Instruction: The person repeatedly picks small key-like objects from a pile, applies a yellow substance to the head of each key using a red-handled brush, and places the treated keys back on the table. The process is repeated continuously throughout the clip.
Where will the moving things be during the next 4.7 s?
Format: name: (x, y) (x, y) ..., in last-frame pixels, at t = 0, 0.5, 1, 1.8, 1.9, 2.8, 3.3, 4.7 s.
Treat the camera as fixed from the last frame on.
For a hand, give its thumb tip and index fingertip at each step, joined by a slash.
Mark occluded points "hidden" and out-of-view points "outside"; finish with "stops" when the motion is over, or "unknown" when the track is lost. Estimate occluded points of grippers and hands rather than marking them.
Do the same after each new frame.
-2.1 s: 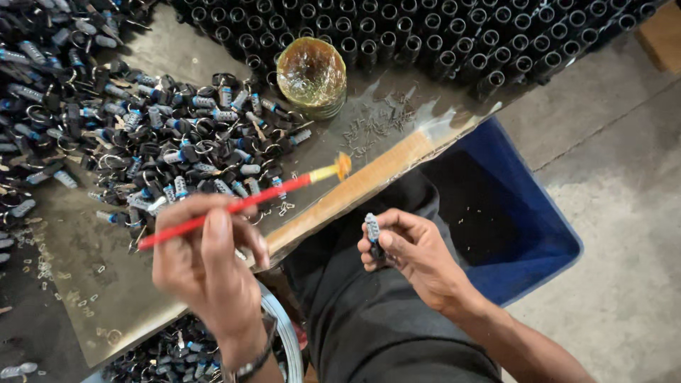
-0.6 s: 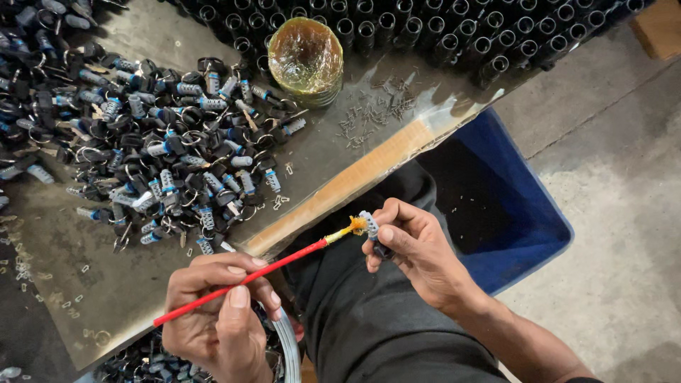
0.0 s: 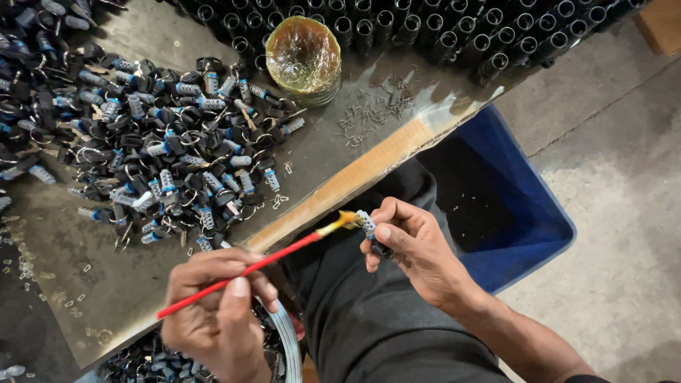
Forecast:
red-handled brush: (259, 265) (269, 263) (264, 262) (223, 96) stops
lock cylinder with keys: (371, 231) (372, 231) (371, 231) (340, 264) (335, 261) hidden hidden hidden
lock cylinder with keys: (269, 174) (269, 174) (269, 174) (269, 174) (269, 174) (241, 197) (361, 254) (367, 241)
left hand: (235, 277)/(230, 269) (240, 274)/(235, 267) (239, 272)/(236, 265) (207, 132)/(203, 126) (176, 193)/(174, 185) (251, 201)/(236, 196) (298, 203)/(265, 176) (341, 249)/(335, 239)
right hand: (381, 228)/(379, 227) (380, 227)/(379, 227) (381, 226)/(379, 228) (355, 269)/(335, 253) (353, 273)/(332, 256) (351, 255)/(345, 233) (352, 265)/(342, 267) (369, 251)/(370, 232)

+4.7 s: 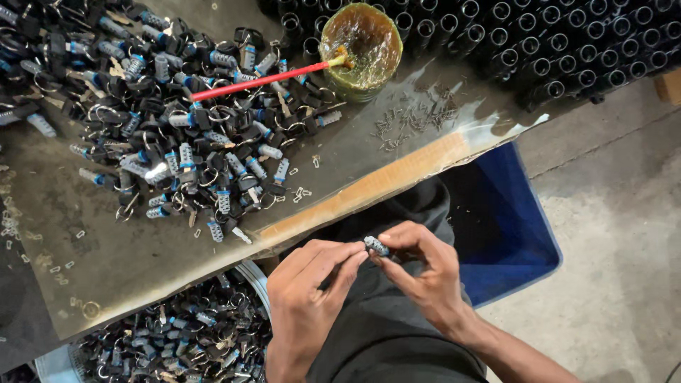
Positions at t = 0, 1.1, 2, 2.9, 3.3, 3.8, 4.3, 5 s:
red-handled brush: (270, 79) (270, 79) (270, 79) (275, 115) (273, 150) (279, 137) (251, 123) (263, 153)
lock cylinder with keys: (380, 248) (381, 249) (382, 250) (391, 231) (393, 224) (391, 220) (391, 215) (400, 212)
left hand: (359, 255)/(355, 244) (371, 259)/(364, 255) (290, 175)/(277, 160) (262, 123)/(261, 115) (265, 158)/(263, 148) (271, 146)/(267, 133) (242, 132)/(244, 124) (247, 161)/(253, 155)
right hand: (380, 259)/(385, 240) (389, 257)/(389, 251) (382, 266)/(375, 248) (390, 241)/(394, 230) (392, 232)/(394, 226) (390, 227)/(391, 219) (390, 224)/(391, 217) (400, 221)/(400, 213)

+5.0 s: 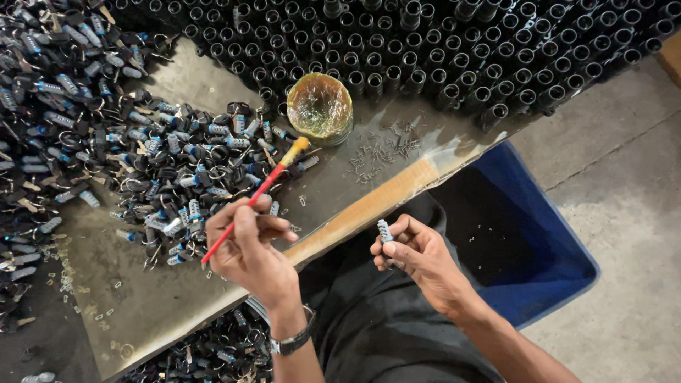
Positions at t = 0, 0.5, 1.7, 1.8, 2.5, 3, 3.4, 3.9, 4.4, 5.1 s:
red-handled brush: (254, 199) (280, 191) (304, 187) (317, 176) (290, 281) (293, 291) (280, 300) (287, 295) (253, 121) (255, 126)
lock cylinder with keys: (387, 236) (387, 237) (390, 236) (390, 235) (389, 245) (385, 254) (379, 258) (380, 261) (354, 269) hidden
left hand: (242, 208)/(247, 202) (265, 201)/(270, 195) (295, 196)/(293, 186) (308, 183)/(309, 174) (273, 289)/(276, 277) (287, 292)/(282, 284) (278, 299)/(274, 291) (279, 296)/(275, 289) (258, 120)/(258, 119) (267, 196)/(268, 191)
right hand: (389, 244)/(391, 237) (389, 244)/(390, 237) (390, 243)/(392, 237) (391, 242)/(392, 235) (395, 253)/(393, 247) (389, 264)/(389, 254) (384, 268)/(385, 258) (387, 268)/(385, 259) (370, 282)/(354, 259) outside/(260, 352)

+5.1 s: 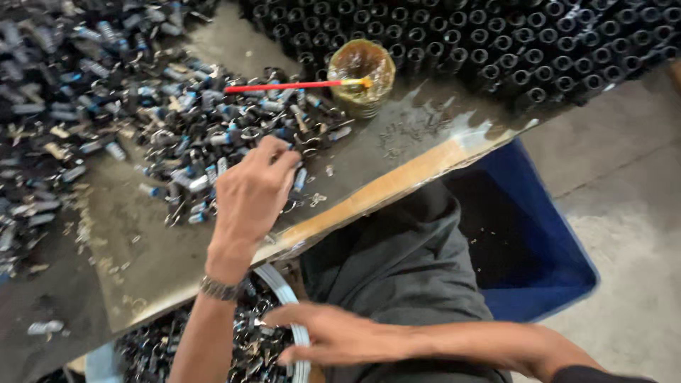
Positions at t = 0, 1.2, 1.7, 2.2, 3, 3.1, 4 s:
lock cylinder with keys: hidden (388, 260) (404, 245) (420, 234) (416, 233) (417, 210) (408, 226)
left hand: (293, 164)/(295, 159) (371, 185)/(378, 162) (374, 212)/(368, 189) (377, 237)/(373, 225) (365, 219)/(368, 217) (357, 217)/(360, 216) (377, 234)/(369, 225)
right hand: (286, 360)/(270, 321) (398, 256)/(383, 267) (396, 243)/(396, 251) (398, 231)/(390, 231) (388, 217)/(392, 211) (392, 198)/(396, 190) (409, 235)/(394, 213)

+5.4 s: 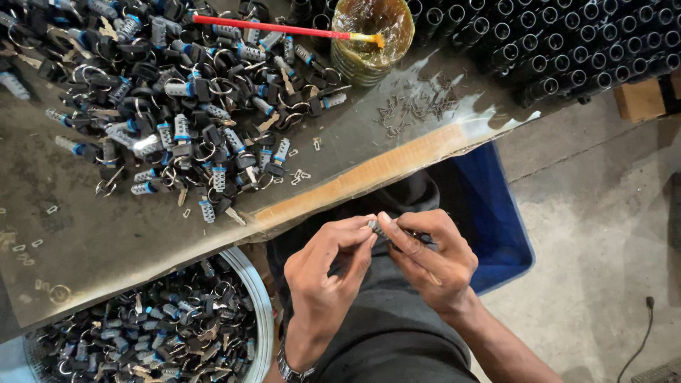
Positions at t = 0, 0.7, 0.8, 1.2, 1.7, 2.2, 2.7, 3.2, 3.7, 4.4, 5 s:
red-handled brush: (288, 29) (288, 29) (288, 29) (269, 14) (305, 46) (287, 28) (293, 48) (291, 61) (269, 163) (273, 242) (267, 235)
lock cylinder with keys: (380, 230) (385, 228) (387, 226) (397, 223) (399, 217) (401, 214) (402, 212) (401, 211) (392, 209) (383, 221) (379, 224)
left hand: (369, 235)/(363, 229) (338, 179)/(338, 172) (288, 101)/(285, 81) (253, 10)/(258, 9) (292, 37)/(297, 38) (276, 12)/(283, 14) (284, 36)/(286, 29) (281, 59)/(283, 51) (233, 161)/(246, 156) (247, 251)/(252, 237) (247, 245)/(246, 234)
right hand: (391, 240)/(385, 216) (384, 237)/(379, 218) (389, 238)/(385, 219) (398, 236)/(394, 219) (399, 227)/(396, 213) (404, 224)/(401, 211) (404, 223)/(399, 209) (404, 222)/(397, 208) (400, 218)/(389, 205) (392, 226)/(385, 218) (388, 228)/(379, 225)

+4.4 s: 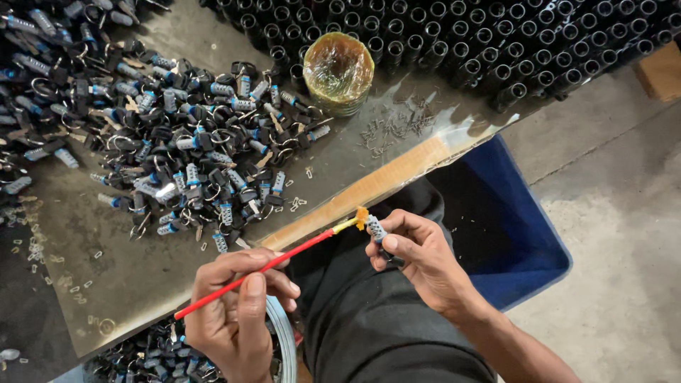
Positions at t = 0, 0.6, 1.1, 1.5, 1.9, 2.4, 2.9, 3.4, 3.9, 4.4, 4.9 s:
red-handled brush: (272, 264) (269, 259) (234, 164) (259, 90) stops
lock cylinder with keys: (380, 235) (377, 239) (373, 238) (337, 265) hidden hidden hidden hidden hidden hidden hidden
lock cylinder with keys: (278, 187) (278, 187) (278, 187) (278, 187) (277, 187) (264, 190) (396, 254) (397, 247) (388, 248) stops
left hand: (251, 274)/(255, 261) (253, 269)/(252, 259) (216, 170)/(218, 168) (204, 185)/(199, 191) (289, 192)/(273, 183) (271, 190)/(259, 186) (369, 187)/(361, 161) (353, 225)/(351, 216) (359, 252)/(359, 243) (362, 250)/(357, 241) (368, 256)/(361, 246)
right hand: (388, 240)/(382, 232) (385, 241)/(378, 239) (380, 242)/(369, 231) (355, 282)/(334, 257) outside/(230, 348) (342, 262)/(335, 245) (397, 258)/(378, 266) (399, 250)/(382, 235) (388, 254)/(388, 243) (390, 246)/(382, 245) (383, 262)/(392, 247)

